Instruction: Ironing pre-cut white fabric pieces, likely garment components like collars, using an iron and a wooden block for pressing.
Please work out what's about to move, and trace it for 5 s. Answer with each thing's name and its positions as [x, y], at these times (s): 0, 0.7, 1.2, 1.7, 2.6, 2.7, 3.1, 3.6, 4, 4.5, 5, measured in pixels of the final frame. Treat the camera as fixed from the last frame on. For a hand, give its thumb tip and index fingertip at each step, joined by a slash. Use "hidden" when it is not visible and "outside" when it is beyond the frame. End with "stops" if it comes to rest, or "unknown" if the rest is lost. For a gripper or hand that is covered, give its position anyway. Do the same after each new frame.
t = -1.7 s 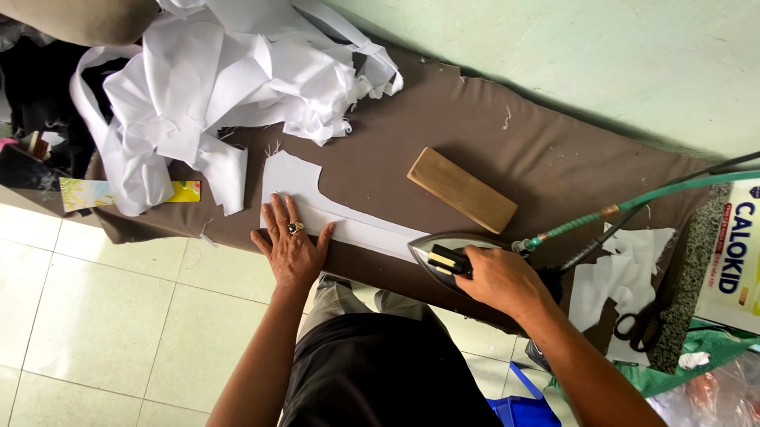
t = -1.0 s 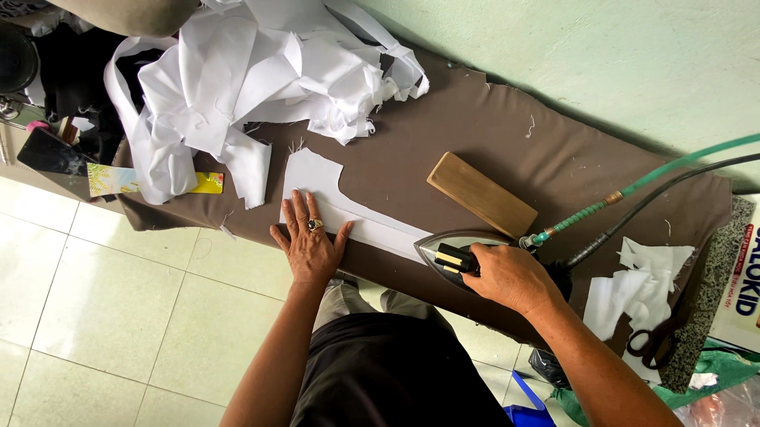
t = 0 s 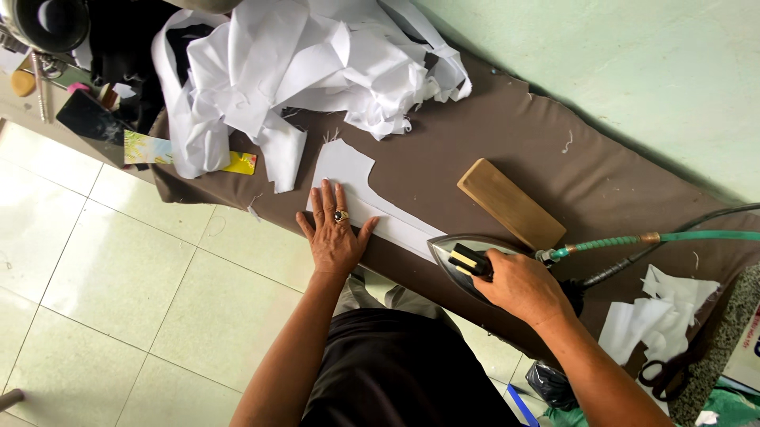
steam iron with black handle: [487, 270] [429, 239] [422, 232] [422, 233] [421, 234] [420, 235] [420, 235] [420, 236] [418, 235] [391, 221] [373, 214]
left hand: [378, 221]/[339, 185] [369, 238]/[342, 205] [362, 231]/[336, 196] [360, 232]/[336, 197] unknown
right hand: [476, 272]/[489, 267] [408, 242]/[426, 235] [400, 234]/[417, 225] [400, 235]/[417, 226] [396, 237]/[414, 230] [397, 237]/[414, 231] [396, 237]/[415, 230] [397, 238]/[416, 232] [393, 238]/[413, 230] [367, 220]/[387, 214] [349, 211]/[370, 204]

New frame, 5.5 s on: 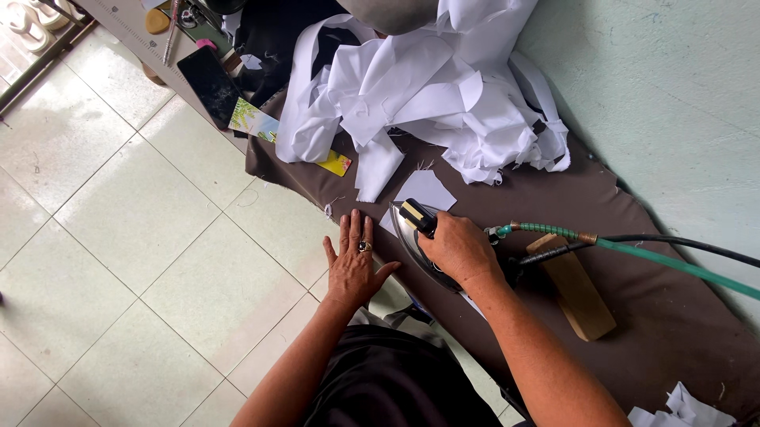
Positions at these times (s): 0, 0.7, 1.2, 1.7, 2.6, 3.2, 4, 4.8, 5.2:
steam iron with black handle: [439, 246] [432, 236] [431, 236] [432, 243] [431, 239] [426, 234] stops
left hand: [401, 268]/[369, 219] [400, 273]/[371, 219] [400, 274]/[371, 218] [335, 207]/[332, 213] [392, 248]/[376, 211] stops
right hand: [419, 231]/[437, 227] [412, 220]/[428, 220] [409, 221]/[428, 219] [412, 218]/[429, 228] [407, 208]/[429, 221] [402, 197]/[422, 211] stops

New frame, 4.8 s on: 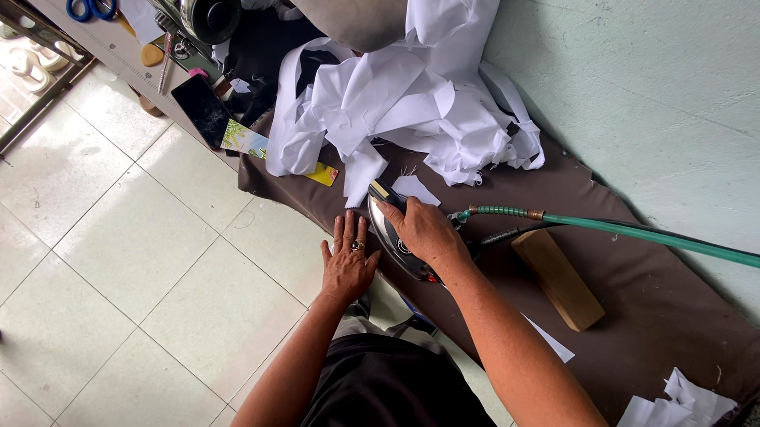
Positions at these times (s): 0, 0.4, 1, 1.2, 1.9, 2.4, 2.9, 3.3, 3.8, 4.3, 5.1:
steam iron with black handle: [411, 235] [411, 235] [411, 234] [411, 235] [411, 234] [411, 234] [411, 235] [410, 235] [425, 249] [453, 282] [430, 255]
right hand: [385, 200]/[407, 215] [384, 201]/[408, 216] [384, 201]/[407, 215] [384, 200]/[407, 215] [384, 202]/[407, 216] [383, 202]/[407, 216] [383, 202]/[407, 216] [383, 200]/[406, 216] [402, 219]/[420, 233] [436, 255]/[454, 261] [411, 222]/[430, 233]

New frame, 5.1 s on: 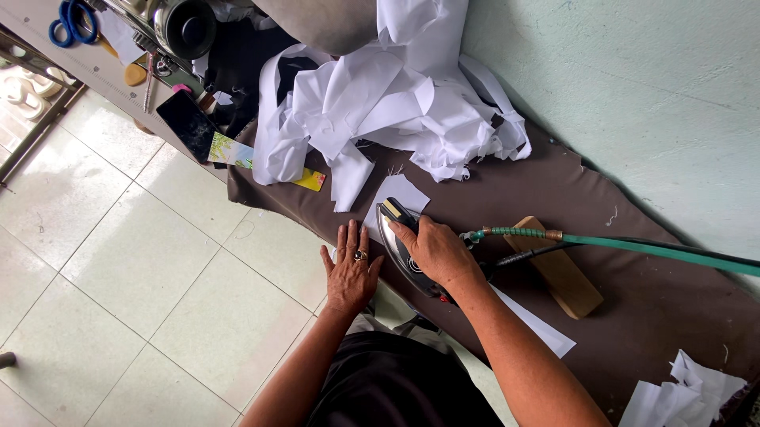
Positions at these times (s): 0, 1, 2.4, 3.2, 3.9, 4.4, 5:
steam iron with black handle: [420, 253] [408, 241] [405, 237] [550, 354] [544, 343] [486, 291] [447, 264]
wooden pressing block: [552, 267] [552, 267] [552, 267] [550, 266] [419, 248] [358, 216] [347, 210]
left hand: [383, 259]/[366, 228] [376, 262]/[359, 231] [357, 262]/[356, 219] [541, 287]/[582, 272] [426, 271]/[444, 241] [373, 234]/[372, 198] [368, 222]/[353, 190]
right hand: [397, 221]/[420, 230] [379, 211]/[403, 224] [371, 206]/[393, 222] [535, 351]/[548, 351] [531, 344]/[540, 336] [471, 291]/[481, 287] [431, 265]/[438, 259]

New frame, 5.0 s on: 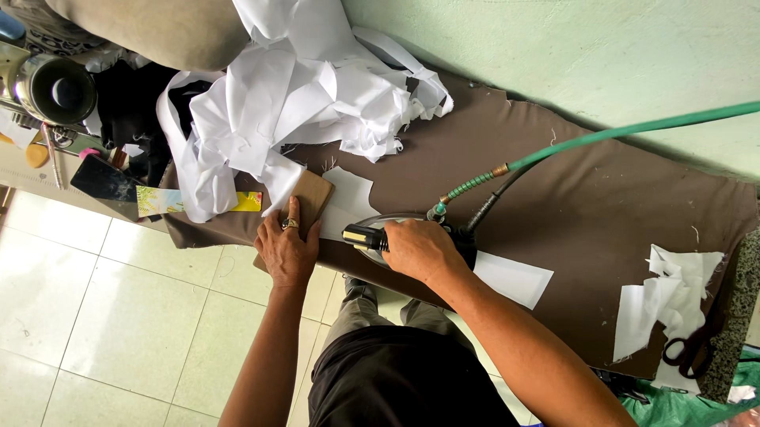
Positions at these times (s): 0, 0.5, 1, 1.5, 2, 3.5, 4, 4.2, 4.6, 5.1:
steam iron with black handle: [404, 241] [378, 222] [371, 231] [436, 262] [519, 279] [445, 254] [465, 257] [491, 266] [540, 281] [558, 285]
wooden pressing block: [293, 221] [288, 222] [286, 225] [326, 236] [414, 254] [327, 216] [337, 221] [365, 234] [426, 254] [422, 247]
left hand: [319, 225]/[293, 198] [308, 221]/[289, 200] [308, 219]/[284, 200] [344, 255]/[336, 219] [413, 278]/[438, 254] [345, 234]/[342, 200] [352, 241]/[352, 207] [373, 258]/[387, 226] [428, 279]/[448, 253] [424, 271]/[442, 242]
right hand: [387, 248]/[395, 239] [364, 226]/[373, 216] [353, 238]/[365, 226] [424, 266]/[437, 257] [502, 273]/[522, 276] [429, 259]/[442, 251] [444, 252]/[463, 254] [476, 257]/[495, 261] [526, 263]/[546, 273] [535, 283]/[550, 279]

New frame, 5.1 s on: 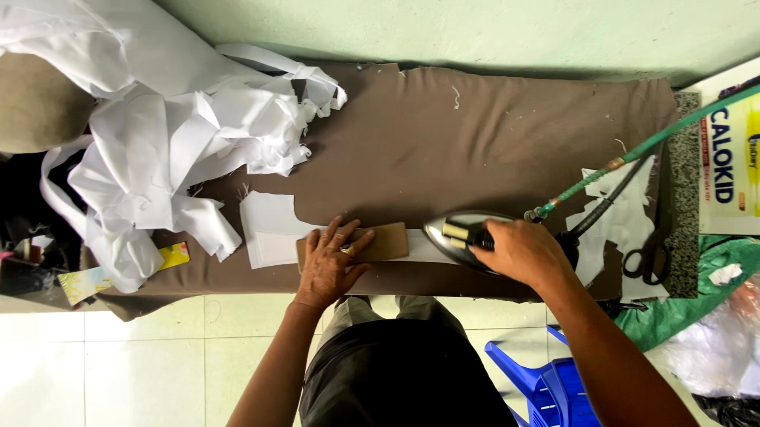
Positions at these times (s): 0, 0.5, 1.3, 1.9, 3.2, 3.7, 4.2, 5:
steam iron with black handle: [492, 242] [451, 253] [450, 254] [450, 252] [449, 253] [449, 253] [449, 253] [346, 244]
wooden pressing block: [353, 247] [274, 249] [273, 251] [273, 251] [273, 251] [272, 252] [272, 252] [221, 249]
left hand: [368, 268]/[375, 234] [301, 260]/[287, 229] [300, 260]/[286, 229] [299, 260]/[285, 229] [300, 261]/[285, 229] [300, 261]/[286, 230] [299, 260]/[285, 229] [250, 253]/[222, 228]
right hand: [469, 248]/[485, 238] [441, 263]/[444, 245] [439, 263]/[444, 244] [440, 264]/[444, 245] [438, 266]/[445, 246] [437, 266]/[445, 246] [438, 265]/[444, 244] [328, 259]/[340, 246]

